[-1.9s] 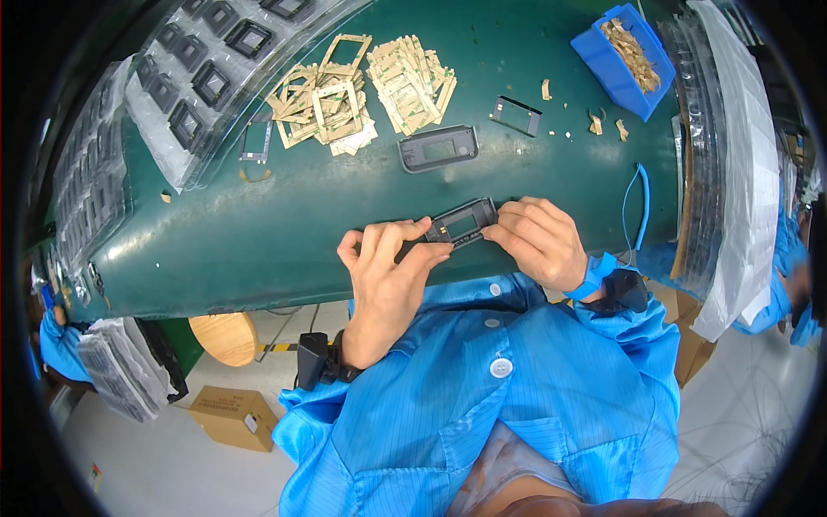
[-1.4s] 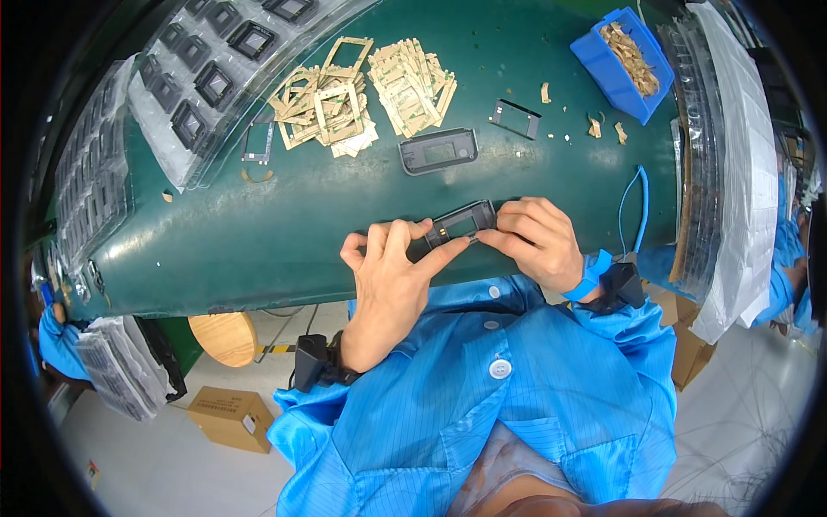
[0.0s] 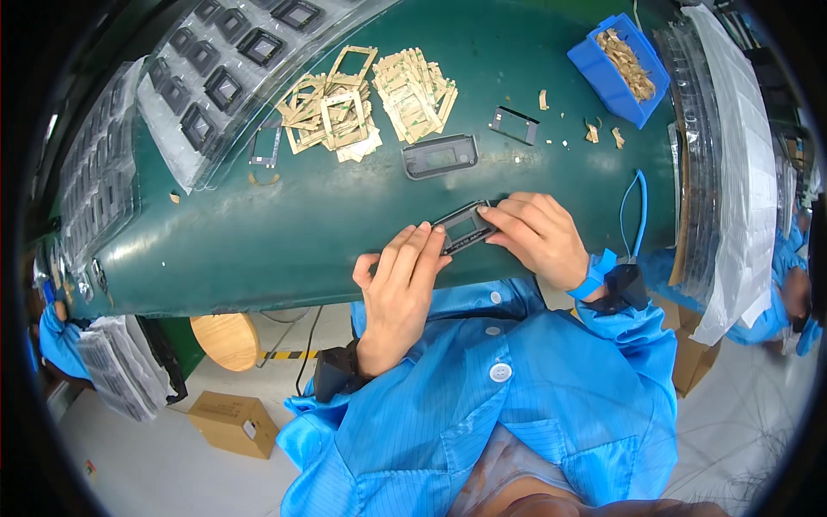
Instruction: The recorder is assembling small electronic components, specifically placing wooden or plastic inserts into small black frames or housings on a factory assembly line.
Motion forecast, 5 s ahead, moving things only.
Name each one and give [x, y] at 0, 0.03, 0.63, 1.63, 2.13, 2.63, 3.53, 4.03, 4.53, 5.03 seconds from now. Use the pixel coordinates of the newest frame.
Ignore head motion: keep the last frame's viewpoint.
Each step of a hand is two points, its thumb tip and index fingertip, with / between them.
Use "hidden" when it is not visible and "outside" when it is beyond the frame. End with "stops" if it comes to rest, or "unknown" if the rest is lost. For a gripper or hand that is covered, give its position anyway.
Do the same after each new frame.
tan backing paper strip: hidden hidden hidden [456, 213] hidden hidden hidden [464, 215] [657, 56] hidden
left hand: [439, 260]/[437, 228] [440, 259]/[438, 227] [439, 261]/[441, 223] [444, 258]/[437, 227] [433, 264]/[446, 243] [436, 264]/[443, 236] [439, 260]/[442, 238] [437, 262]/[446, 232] [427, 269]/[433, 248] [438, 245]/[432, 213]
right hand: [492, 242]/[482, 207] [493, 241]/[482, 207] [488, 241]/[470, 202] [495, 238]/[474, 204] [473, 224]/[455, 217] [467, 226]/[444, 219] [457, 230]/[436, 220] [488, 214]/[474, 208] [671, 77]/[670, 70] [631, 115]/[639, 104]

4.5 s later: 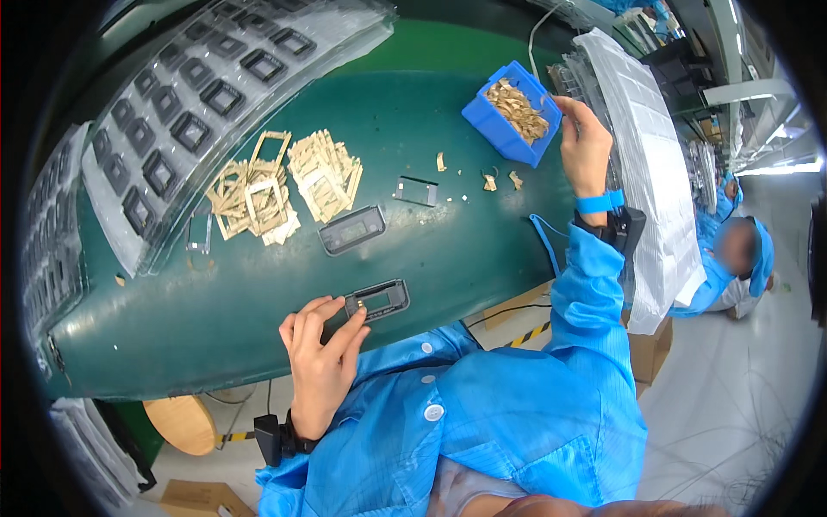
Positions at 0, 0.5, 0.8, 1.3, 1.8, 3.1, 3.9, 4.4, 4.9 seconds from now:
left hand: [359, 331]/[361, 311] [365, 308]/[355, 280] [376, 303]/[367, 277] [371, 292]/[366, 279] [370, 289]/[366, 278] [374, 289]/[365, 280] [373, 286]/[365, 280] [366, 288]/[364, 277] [354, 290]/[356, 275]
right hand: [564, 111]/[563, 106] [526, 158]/[533, 146] [395, 299]/[394, 274] [385, 292]/[387, 277] [386, 288]/[389, 278] [388, 287]/[391, 277] [401, 277]/[398, 270] [401, 284]/[396, 275] [387, 285]/[393, 275]

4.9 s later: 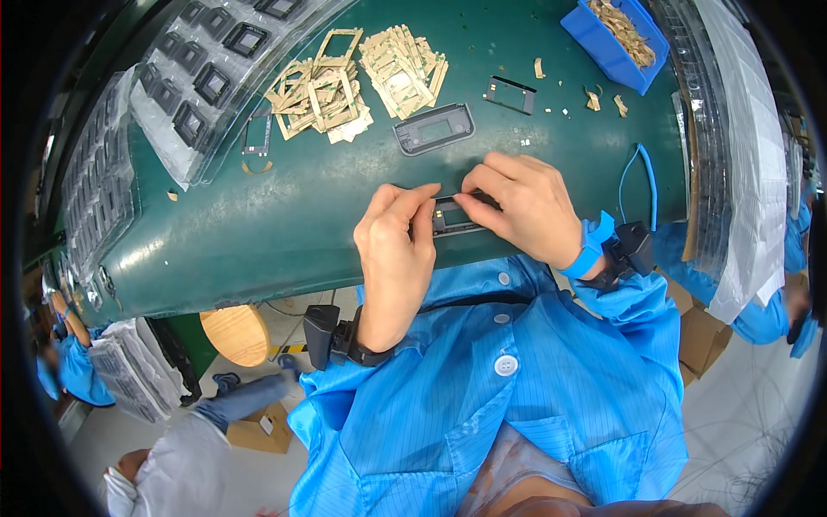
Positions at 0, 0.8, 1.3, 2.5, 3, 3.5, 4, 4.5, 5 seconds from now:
black plastic housing: [452, 216] [441, 221] [456, 218] [475, 217] [503, 244] [504, 243] [470, 192] [480, 211] [482, 211]
left hand: [429, 202]/[433, 184] [427, 210]/[433, 192] [433, 204]/[434, 187] [459, 216]/[445, 226] [499, 269]/[505, 242] [496, 270]/[506, 232] [501, 240]/[481, 205] [476, 240]/[480, 196] [476, 240]/[482, 207]
right hand: [468, 199]/[476, 189] [446, 209]/[461, 194] [494, 199]/[482, 183] [511, 177]/[514, 152] [539, 239]/[539, 218] [532, 257]/[521, 226] [539, 214]/[545, 184] [513, 210]/[508, 187] [520, 224]/[502, 197]

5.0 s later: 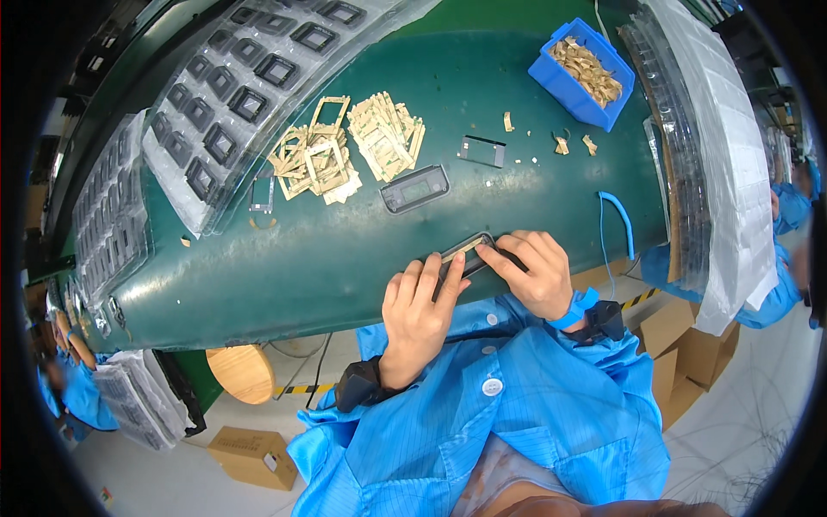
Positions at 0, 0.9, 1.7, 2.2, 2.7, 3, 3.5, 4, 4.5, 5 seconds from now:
black plastic housing: [464, 258] [465, 256] [468, 257] [483, 262] stops
tan backing paper strip: [461, 251] [464, 248] [463, 250] [481, 254] stops
left hand: [461, 284]/[463, 255] [461, 283]/[455, 257] [461, 283]/[452, 265] [483, 291]/[480, 260] [486, 295]/[482, 262] [487, 294]/[482, 262] [486, 289]/[481, 259] [480, 291]/[484, 257] stops
right hand: [501, 268]/[481, 245] [500, 264]/[474, 247] [505, 262]/[498, 241] [499, 249]/[502, 243] [496, 250]/[500, 244] [500, 245]/[501, 238] [513, 250]/[518, 243] [570, 165]/[574, 155] [504, 259]/[499, 241] [506, 253]/[503, 238]

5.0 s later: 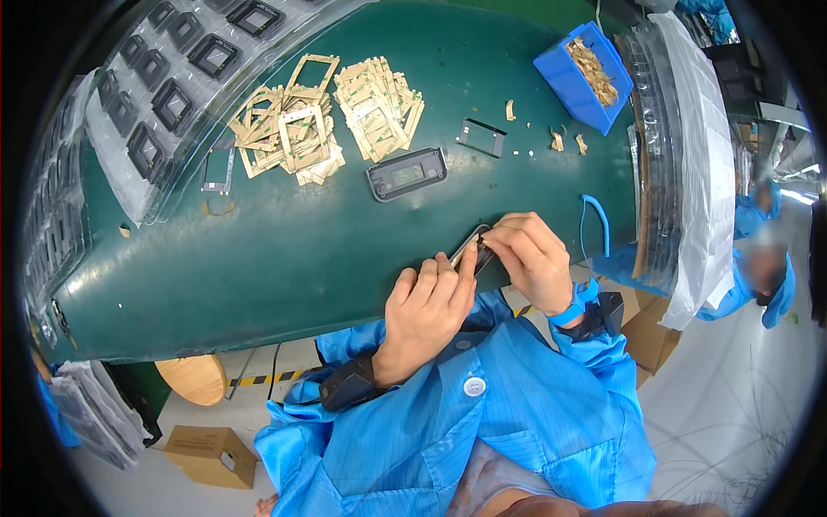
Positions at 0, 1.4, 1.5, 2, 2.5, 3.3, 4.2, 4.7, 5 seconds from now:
black plastic housing: [472, 252] [471, 254] [472, 254] [471, 255] [459, 261] [452, 260] stops
left hand: [463, 281]/[471, 246] [465, 279]/[473, 246] [465, 280]/[475, 245] [464, 283]/[462, 247] [443, 285]/[435, 233] [447, 255]/[444, 232] [435, 246]/[435, 235] [429, 251]/[441, 236] [438, 248]/[440, 242]
right hand: [491, 246]/[492, 231] [485, 238]/[488, 230] [485, 243]/[490, 234] [481, 251]/[484, 244] [631, 121]/[631, 106] [459, 253]/[462, 238] [469, 241]/[467, 234] [470, 248]/[469, 238] [470, 249]/[469, 242]

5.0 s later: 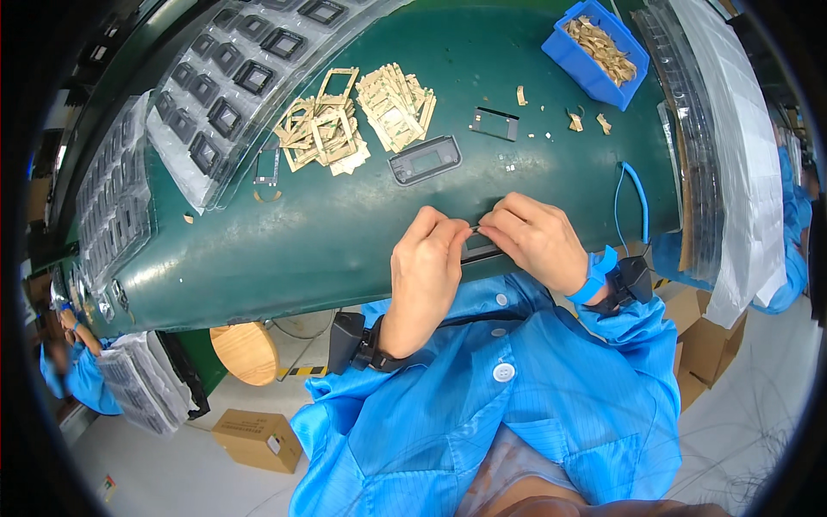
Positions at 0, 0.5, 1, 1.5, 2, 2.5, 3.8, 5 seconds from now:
black plastic housing: [473, 246] [474, 243] [387, 223] [379, 222] stops
thin black adhesive-backed insert: [494, 124] [494, 124] [492, 119] [495, 233] [473, 192] [474, 191] [477, 205] [483, 257]
left hand: [462, 231]/[464, 225] [459, 263]/[469, 245] [378, 245]/[378, 228] [464, 221]/[479, 224] [464, 212]/[475, 208] [469, 208]/[482, 205] [477, 218]/[491, 222] [468, 258]/[469, 262]
right hand: [495, 232]/[491, 224] [507, 246]/[497, 232] [500, 138]/[502, 129] [498, 211]/[488, 212] [507, 219]/[508, 204] [498, 220]/[503, 199] [505, 219]/[510, 211] [500, 275]/[473, 254]

